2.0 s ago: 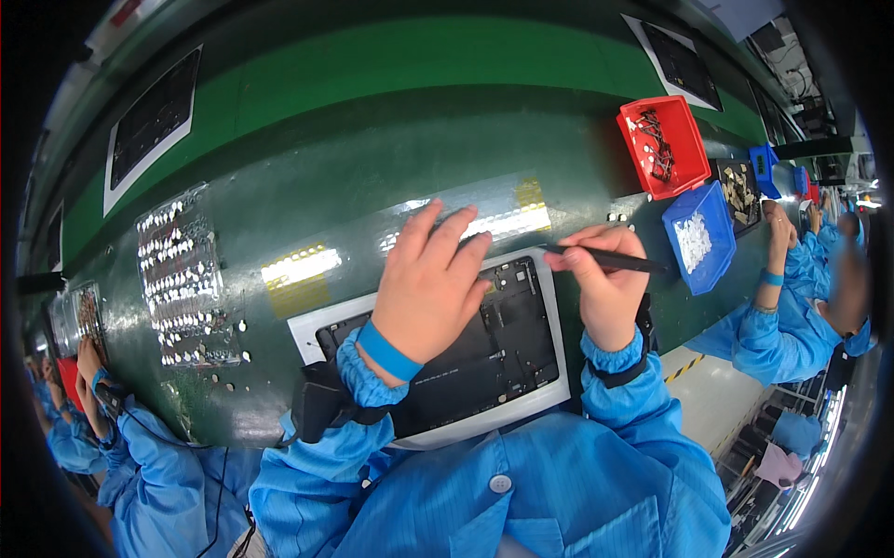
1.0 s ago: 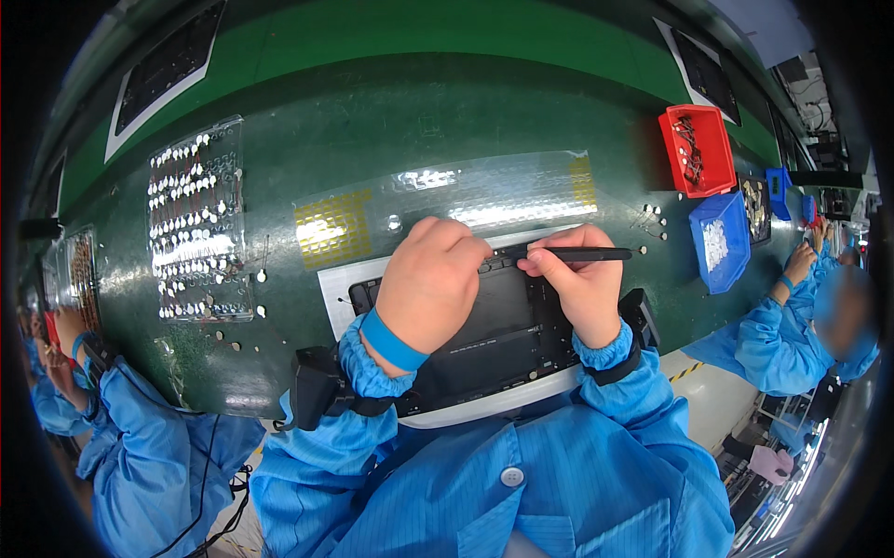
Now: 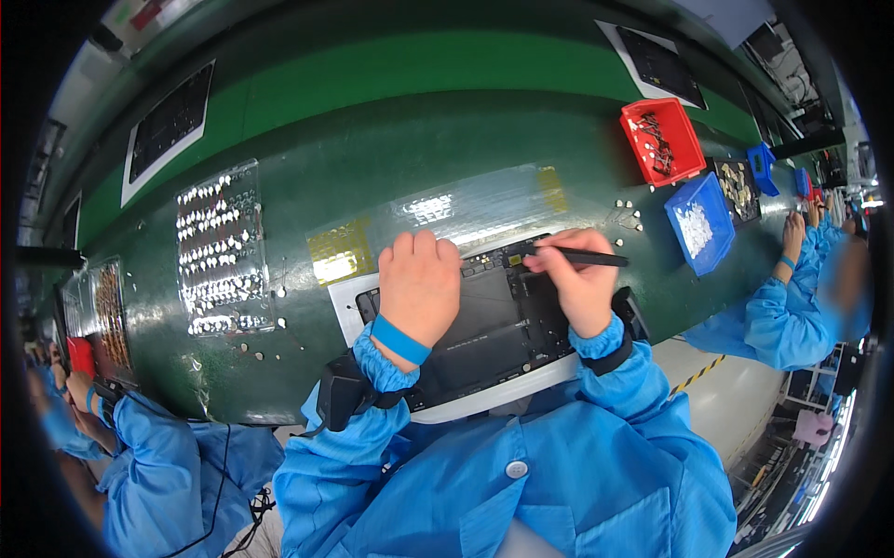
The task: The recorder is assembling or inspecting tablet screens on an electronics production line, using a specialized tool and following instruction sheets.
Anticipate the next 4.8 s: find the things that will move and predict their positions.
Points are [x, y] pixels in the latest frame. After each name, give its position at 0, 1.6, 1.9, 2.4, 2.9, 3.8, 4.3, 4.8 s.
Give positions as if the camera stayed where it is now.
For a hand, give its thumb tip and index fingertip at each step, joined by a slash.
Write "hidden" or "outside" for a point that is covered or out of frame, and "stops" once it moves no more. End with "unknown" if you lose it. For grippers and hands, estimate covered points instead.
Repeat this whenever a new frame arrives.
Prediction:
black tweezers: [576, 255] [615, 278] [619, 284] [619, 286] [633, 259] [625, 271] [591, 294] [536, 333]
black tablet housing on white sheet: [464, 328] [356, 46] stops
black tablet housing on white sheet: [659, 63] [636, 60] [627, 63] [608, 68] [581, 27] [463, 293] [479, 309] [479, 309]
left hand: [454, 266]/[444, 257] [573, 57]/[596, 56] [585, 65]/[593, 65] [569, 33]/[547, 21] outside [552, 340]/[545, 317] [529, 385]/[541, 358] [454, 240]/[456, 229]
right hand: [545, 252]/[558, 246] [607, 261]/[614, 254] [609, 265]/[616, 257] [607, 266]/[617, 256] [623, 244]/[629, 242] [591, 277]/[585, 272] [561, 307]/[563, 303] [540, 340]/[545, 330]

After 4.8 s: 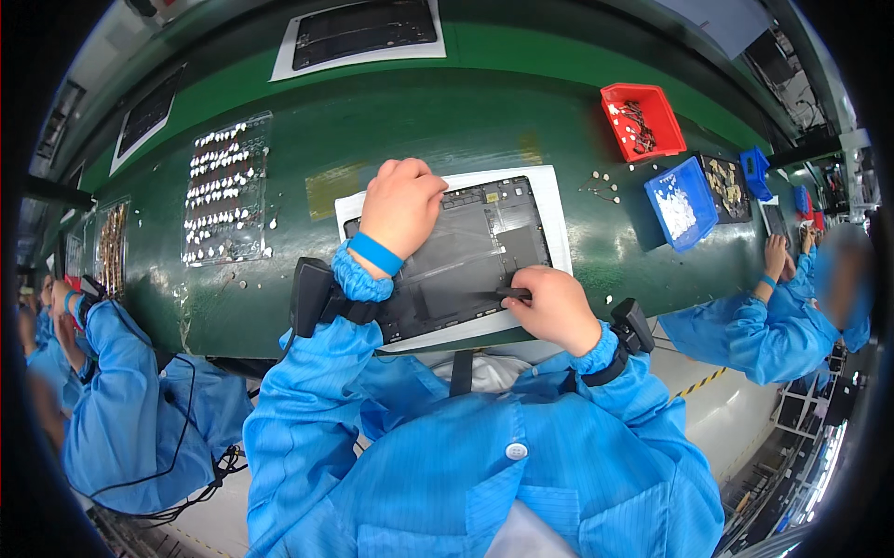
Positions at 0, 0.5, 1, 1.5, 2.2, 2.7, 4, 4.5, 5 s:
black tweezers: [508, 294] [635, 164] [628, 118] [673, 118] [576, 186] [559, 179] [563, 150] stops
left hand: [435, 197]/[439, 187] [432, 202]/[432, 198] [433, 205]/[434, 202] [435, 205]/[436, 201] [438, 204]/[440, 198] [440, 205]/[442, 199] [443, 216]/[452, 188] unknown
right hand: [511, 301]/[518, 293] [615, 174]/[617, 168] [641, 127]/[638, 124] [651, 120]/[651, 116] [538, 191]/[541, 183] [530, 190]/[538, 189] [539, 149]/[545, 142] unknown

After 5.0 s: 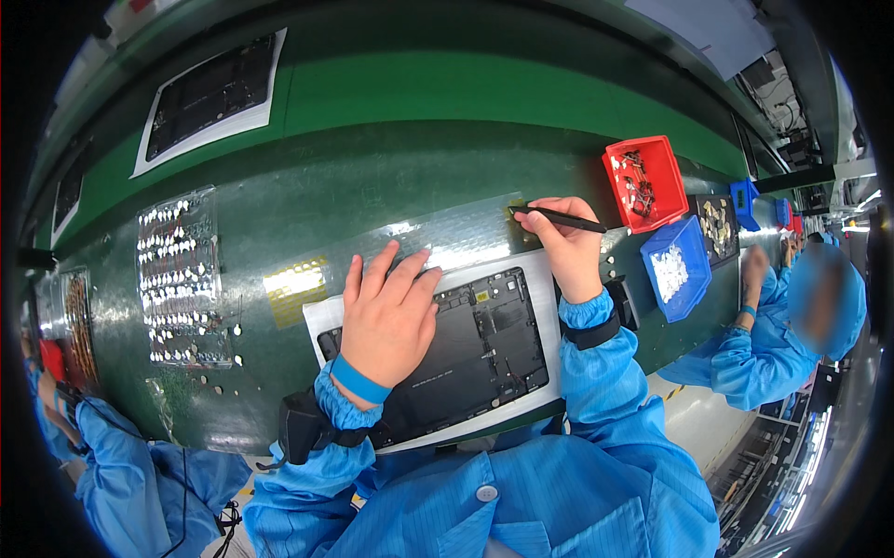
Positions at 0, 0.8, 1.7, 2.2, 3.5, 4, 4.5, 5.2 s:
black tweezers: [562, 218] [517, 285] [518, 285] [516, 290] [637, 330] [604, 336] [610, 304] [577, 422]
black tablet housing on white sheet: [437, 357] [437, 357] [437, 357] [437, 357] [488, 273] [424, 60] stops
left hand: [425, 308]/[435, 275] [424, 304]/[435, 293] [426, 310]/[444, 299] [419, 302]/[425, 277] [404, 188]/[419, 161] [394, 6]/outside [462, 109]/[468, 102] [453, 325]/[455, 278]
right hand: [531, 215]/[539, 206] [487, 290]/[497, 280] [488, 288]/[496, 279] [483, 293]/[493, 281] [620, 320]/[635, 318] [583, 329]/[600, 325] [610, 309]/[611, 293] [571, 410]/[577, 401]

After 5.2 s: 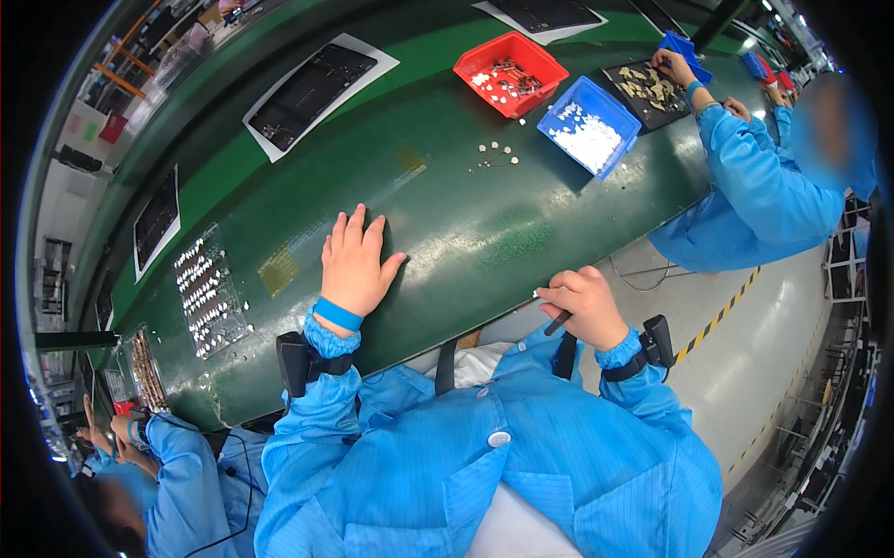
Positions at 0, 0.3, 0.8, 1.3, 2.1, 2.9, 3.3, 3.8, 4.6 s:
black tweezers: [557, 321] [551, 313] [559, 257] [566, 219] [555, 214] [538, 205] [531, 224] [536, 227] [512, 214]
black tablet housing on white sheet: [545, 13] [545, 13] [545, 13] [545, 13] [545, 13] [545, 13] [495, 4] [454, 30] [414, 25]
small white-capped wired component: [536, 293] [535, 297] [533, 222] [537, 206] [511, 189] [506, 181] hidden hidden hidden
left hand: [394, 256]/[378, 218] [429, 293]/[432, 261] [524, 230]/[529, 225] [531, 214]/[529, 212] [503, 192]/[509, 194] [334, 112]/[322, 111] [450, 53]/[454, 50] [408, 23]/[401, 24] [370, 17]/[357, 25]
right hand: [547, 311]/[545, 297] [544, 298]/[543, 292] [540, 231]/[544, 224] [541, 220]/[545, 209] [525, 200]/[520, 188] [514, 193]/[515, 186] [505, 209]/[506, 201] [504, 215]/[506, 205] [497, 204]/[498, 191]

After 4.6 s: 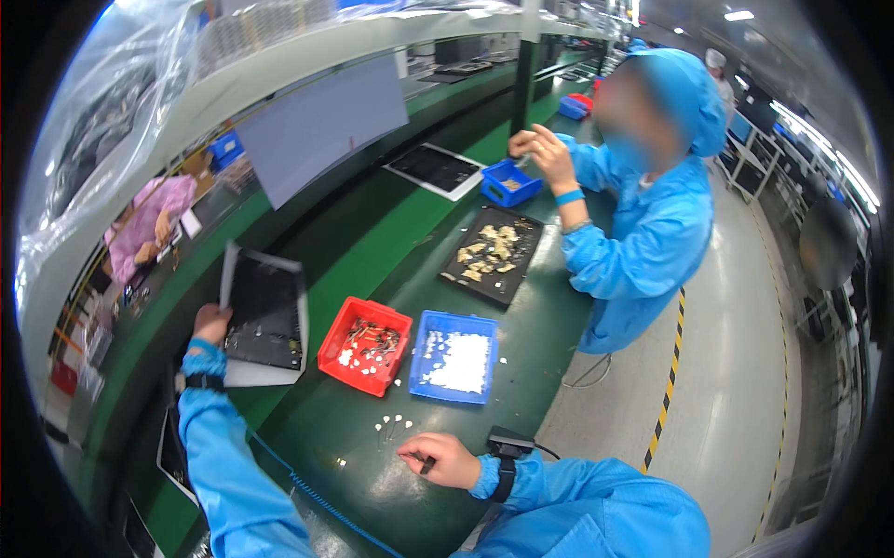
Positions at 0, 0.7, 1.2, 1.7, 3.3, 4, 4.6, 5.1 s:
black tweezers: [425, 463] [470, 442] [437, 517] [423, 536] [374, 452] [369, 429] [342, 431] [342, 431]
black tablet housing on white sheet: [264, 312] outside [368, 557] stops
left hand: [228, 310]/[222, 319] outside outside [318, 517]/[315, 510] [336, 531]/[333, 532] [338, 524]/[331, 520] [354, 502]/[333, 482] [354, 503]/[332, 483]
right hand: [408, 461]/[403, 453] [432, 453]/[429, 449] [430, 533]/[432, 527] [430, 541]/[435, 533] [377, 470]/[378, 465] [350, 449]/[363, 450] [334, 445]/[331, 433] [334, 446]/[331, 434]

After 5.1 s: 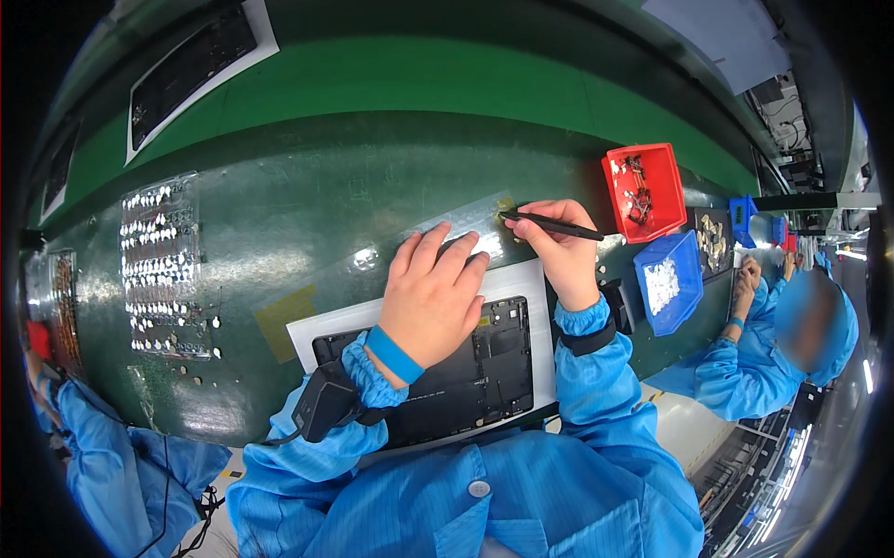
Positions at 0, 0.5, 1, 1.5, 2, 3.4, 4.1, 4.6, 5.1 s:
black tweezers: [553, 225] [571, 236] [526, 318] [524, 319] [521, 318] [613, 360] [570, 354] [541, 330] hidden
black tablet housing on white sheet: [427, 371] [427, 371] [427, 371] [427, 371] [427, 371] [441, 356] [437, 19] [413, 25] [413, 25]
left hand: [474, 300]/[486, 260] [472, 298]/[483, 259] [421, 319]/[427, 309] [416, 317]/[426, 310] [424, 330]/[447, 318] [406, 302]/[400, 296] outside unknown
right hand: [521, 225]/[534, 213] [540, 235]/[554, 226] [491, 315]/[507, 308] [490, 314]/[506, 308] [488, 313]/[504, 306] [596, 347]/[610, 348] [547, 350]/[563, 347] [534, 314]/[528, 309] [553, 283]/[520, 265]

